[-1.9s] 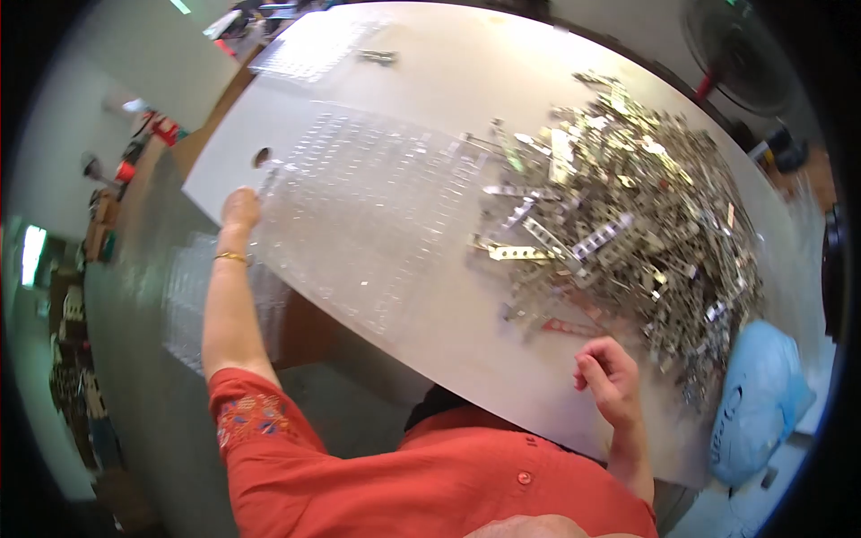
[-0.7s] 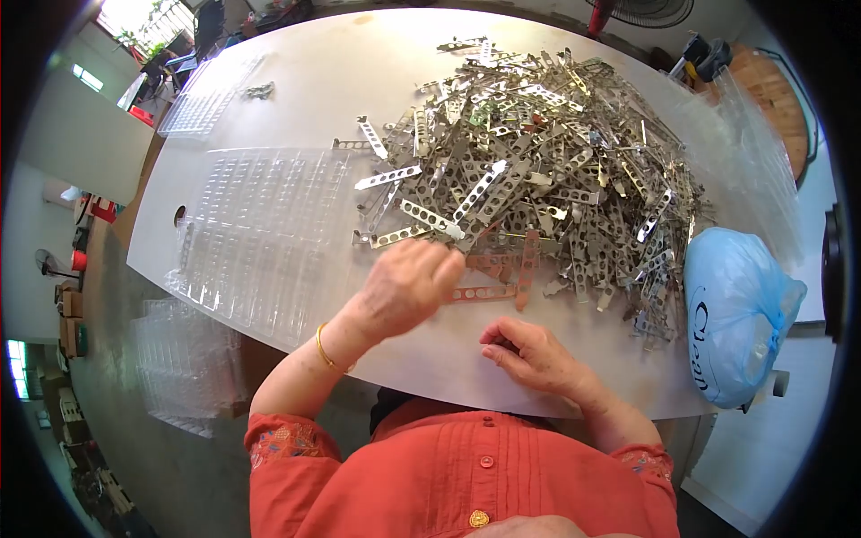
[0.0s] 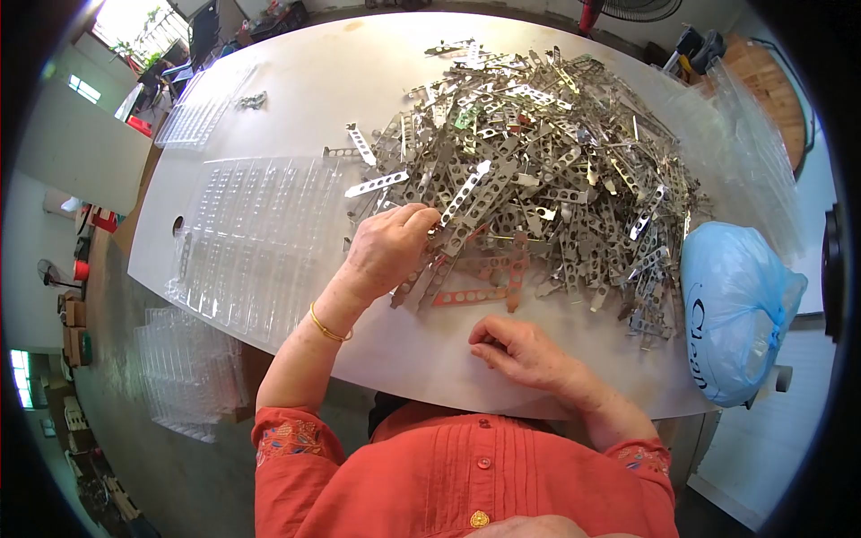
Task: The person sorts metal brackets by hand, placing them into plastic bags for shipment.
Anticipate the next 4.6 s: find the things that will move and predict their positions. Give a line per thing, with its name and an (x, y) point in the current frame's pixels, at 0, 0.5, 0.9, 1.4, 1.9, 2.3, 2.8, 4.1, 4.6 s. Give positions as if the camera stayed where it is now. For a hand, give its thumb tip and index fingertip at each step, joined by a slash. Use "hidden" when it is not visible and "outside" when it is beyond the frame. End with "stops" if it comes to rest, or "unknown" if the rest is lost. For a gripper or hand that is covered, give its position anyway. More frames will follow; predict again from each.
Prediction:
perforated metal bracket: (433, 229) (492, 249) (508, 269) (510, 263) (508, 266) (508, 267) (506, 270) (502, 276) (512, 286)
left hand: (427, 228)/(436, 215) (472, 214)/(476, 222) (492, 236)/(502, 234) (493, 253)/(502, 254) (487, 252)/(495, 254) (485, 252)/(495, 257) (486, 252)/(493, 260) (498, 271)/(486, 266) (506, 286)/(493, 282)
right hand: (480, 351)/(481, 342) (518, 296)/(501, 297) (524, 285)/(499, 293) (505, 296)/(508, 295) (500, 320)/(509, 307) (497, 323)/(509, 313) (495, 327)/(508, 316) (506, 312)/(473, 315) (512, 308)/(491, 305)

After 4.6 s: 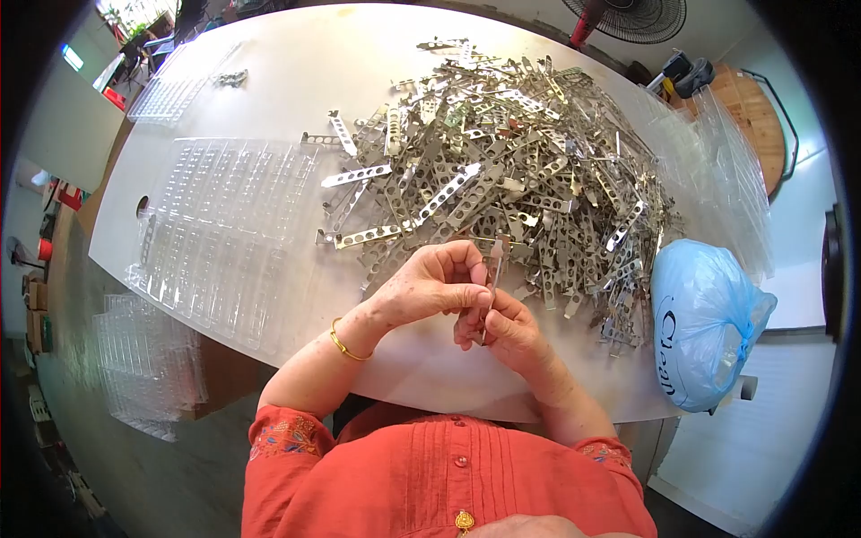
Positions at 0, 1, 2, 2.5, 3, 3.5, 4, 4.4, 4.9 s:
perforated metal bracket: (491, 289) (536, 263) (524, 264) (524, 264) (523, 263) (521, 273) (526, 286) (528, 289) (532, 281)
perforated metal bracket: hidden (502, 216) (502, 243) (499, 244) (496, 243) (516, 256) (521, 270) (525, 274) (511, 272)
left hand: (492, 291)/(479, 286) (492, 184)/(495, 190) (492, 232)/(496, 236) (485, 233)/(491, 236) (501, 250)/(488, 241) (507, 265)/(494, 257) (515, 282)/(502, 274) (517, 286)/(508, 278) (513, 253)/(513, 262)
right hand: (495, 312)/(473, 309) (527, 298)/(529, 292) (512, 300)/(513, 289) (512, 301)/(513, 293) (514, 300)/(513, 294) (515, 290)/(504, 282) (514, 298)/(510, 281) (518, 300)/(515, 282) (531, 283)/(519, 279)

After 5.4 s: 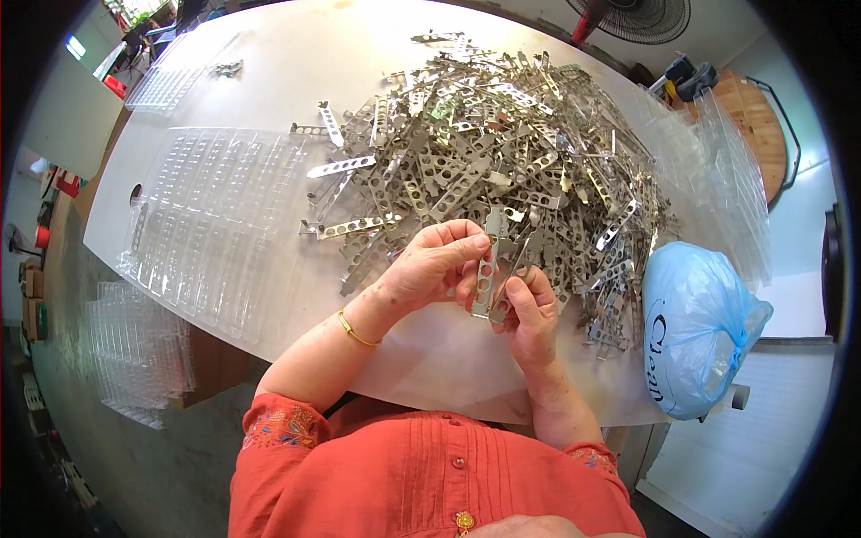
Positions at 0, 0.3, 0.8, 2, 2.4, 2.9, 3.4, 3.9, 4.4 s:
perforated metal bracket: (513, 280) (514, 280) (511, 281) (510, 280) (510, 281) (510, 282) (512, 279) (499, 287) (508, 262)
perforated metal bracket: (488, 265) (487, 270) (494, 275) (493, 280) (493, 281) (493, 281) (492, 278) (489, 289) (498, 266)
left hand: (482, 234)/(485, 249) (485, 241)/(489, 252) (490, 251)/(495, 260) (490, 255)/(495, 263) (493, 254)/(494, 264) (491, 256)/(494, 263) (491, 254)/(494, 260) (496, 263)/(498, 267) (500, 264)/(501, 271)
right hand: (518, 280)/(514, 290) (513, 286)/(515, 304) (509, 288)/(512, 307) (507, 289)/(510, 309) (506, 290)/(510, 311) (506, 290)/(509, 310) (510, 286)/(512, 308) (500, 288)/(500, 301) (503, 284)/(510, 280)

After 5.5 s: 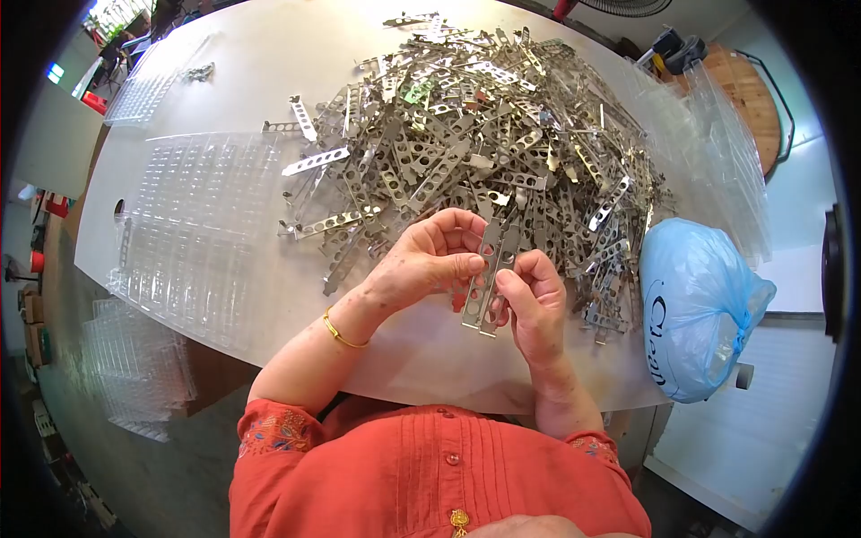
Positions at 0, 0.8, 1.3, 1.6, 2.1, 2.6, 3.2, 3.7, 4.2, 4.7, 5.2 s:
perforated metal bracket: (500, 278) (499, 278) (497, 280) (498, 280) (496, 283) (497, 283) (505, 280) (505, 280) (495, 283) (483, 284) (480, 285)
left hand: (484, 256)/(486, 230) (482, 260)/(485, 232) (481, 260)/(485, 233) (479, 264)/(486, 235) (482, 262)/(486, 234) (482, 262)/(486, 234) (481, 260)/(479, 232) (477, 260)/(467, 241) (484, 258)/(472, 246) (482, 261)/(473, 248) (484, 270)/(485, 256)
right hand: (506, 272)/(512, 277) (504, 273)/(509, 279) (504, 273)/(509, 280) (503, 275)/(509, 281) (503, 275)/(508, 281) (504, 275)/(508, 281) (510, 273)/(516, 279) (510, 275)/(517, 280) (501, 278)/(507, 283) (493, 274)/(489, 278) (486, 281)/(481, 283)

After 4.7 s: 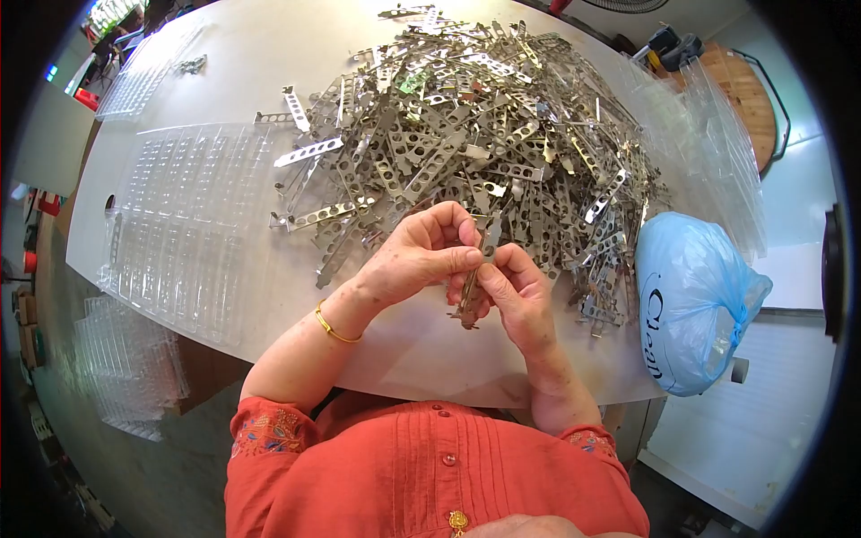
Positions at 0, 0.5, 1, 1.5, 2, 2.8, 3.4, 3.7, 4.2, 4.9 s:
perforated metal bracket: (480, 276) (477, 277) (479, 272) (488, 279) (499, 261) (491, 231) (482, 234) (481, 234) (490, 225) (498, 233)
perforated metal bracket: (470, 270) (472, 274) (475, 271) (484, 278) (496, 261) (490, 231) (480, 234) (479, 234) (490, 225) (498, 233)
left hand: (479, 252)/(470, 239) (481, 260)/(482, 247) (484, 249)/(482, 256) (495, 273)/(489, 271) (497, 275)/(499, 276) (486, 243)/(489, 259) (481, 239)/(480, 256) (483, 240)/(482, 256) (485, 240)/(483, 255) (490, 250)/(487, 265)
right hand: (490, 265)/(486, 270) (483, 273)/(478, 274) (482, 275)/(479, 272) (508, 264)/(507, 253) (516, 259)/(515, 247) (519, 256)/(538, 225) (484, 294)/(483, 283) (475, 300)/(472, 288) (594, 325)/(605, 316) (737, 358)/(753, 361)

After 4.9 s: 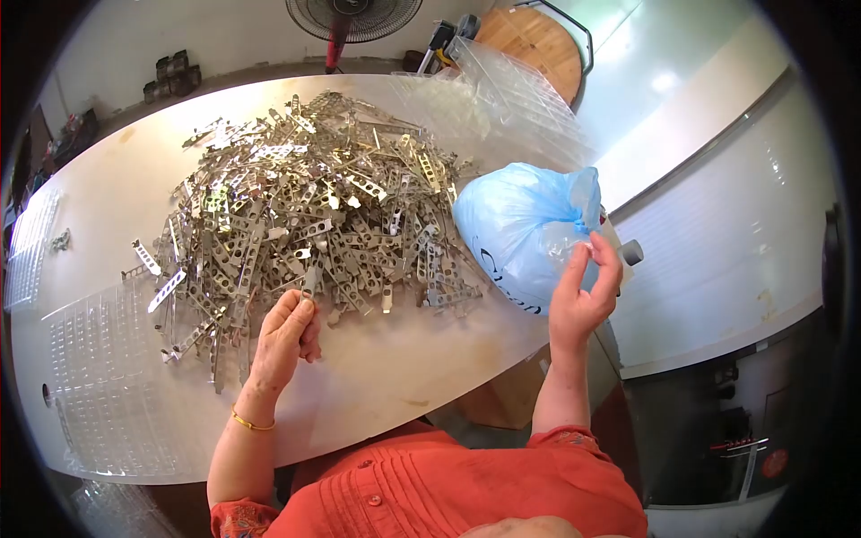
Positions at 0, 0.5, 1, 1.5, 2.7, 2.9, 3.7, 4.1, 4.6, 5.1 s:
perforated metal bracket: (309, 285) (314, 304) (326, 310) (279, 293) (296, 296) (288, 293) (270, 288) (279, 291) (288, 284) (334, 289)
perforated metal bracket: (309, 285) (314, 304) (326, 310) (279, 293) (296, 296) (288, 293) (270, 288) (279, 291) (288, 284) (334, 289)
small clear plastic bag: (570, 243) (371, 301) (334, 317) (300, 300) (352, 253) (347, 256) (359, 258) (346, 266) (367, 253) (363, 259)
left hand: (310, 301)/(315, 313) (306, 303)/(337, 317) (324, 319)/(342, 330) (305, 307)/(298, 307) (312, 304)/(320, 302) (308, 305)/(312, 311) (283, 290)/(296, 299) (297, 296)/(306, 301) (281, 289)/(307, 299) (308, 311)/(324, 289)
right hand: (580, 247)/(598, 238) (360, 353)/(354, 355) (335, 383)/(329, 386) (352, 361)/(352, 328) (395, 219)/(386, 222) (388, 225)/(380, 226) (377, 236)/(365, 240) (364, 245)/(354, 250) (389, 230)/(376, 238) (381, 237)/(369, 246)

